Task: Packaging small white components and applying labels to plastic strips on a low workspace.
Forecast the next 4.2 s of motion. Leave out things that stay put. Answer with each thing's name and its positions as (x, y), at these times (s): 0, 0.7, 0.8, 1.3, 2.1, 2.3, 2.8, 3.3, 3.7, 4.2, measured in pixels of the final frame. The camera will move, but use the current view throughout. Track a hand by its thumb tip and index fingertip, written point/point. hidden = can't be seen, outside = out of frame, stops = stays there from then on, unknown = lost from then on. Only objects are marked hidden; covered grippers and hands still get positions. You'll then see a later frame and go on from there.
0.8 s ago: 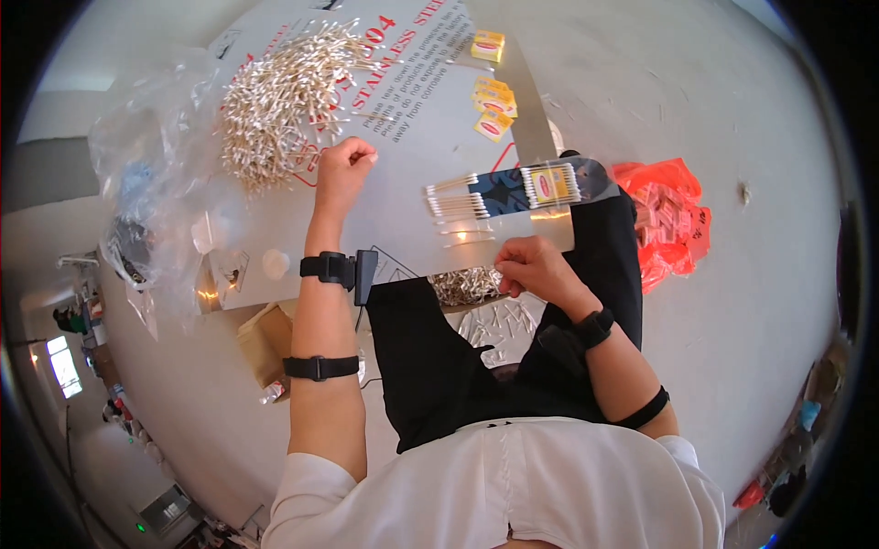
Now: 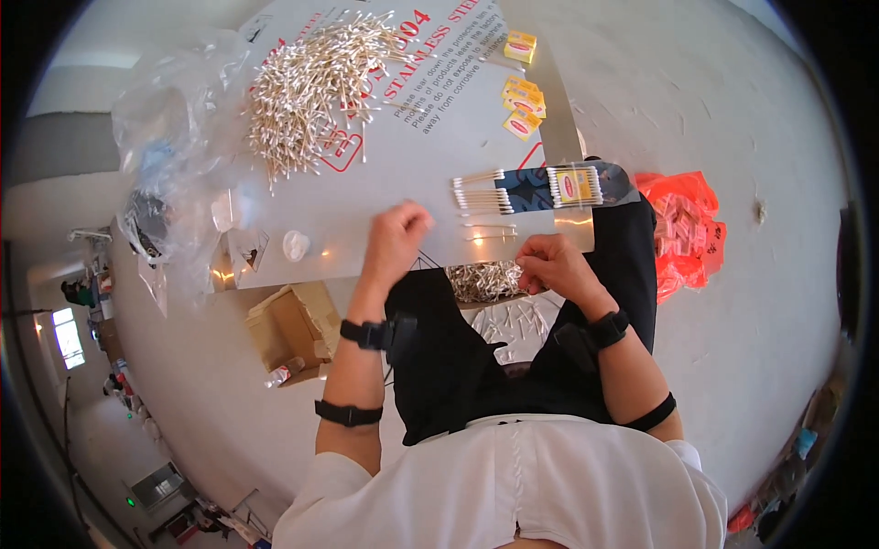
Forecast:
row of cotton swabs: (482, 194) (482, 194) (482, 194) (486, 199) (480, 202) (485, 203) (500, 192) (507, 189) hidden hidden
single cotton swab: hidden (465, 151) (477, 173) hidden hidden hidden hidden hidden hidden hidden
left hand: (427, 223)/(424, 220) (442, 156)/(438, 152) (457, 170)/(457, 165) (484, 226)/(473, 181) (469, 206)/(444, 167) (443, 191)/(427, 162) (463, 171)/(457, 143) (523, 225)/(497, 170) unknown
right hand: (519, 261)/(518, 268) (514, 262)/(515, 271) (514, 262)/(513, 270) (494, 252)/(483, 244) (521, 204)/(518, 192) (516, 180)/(515, 153) (529, 164)/(522, 144) (594, 183)/(586, 169) (579, 178)/(584, 143) (565, 182)/(577, 147)

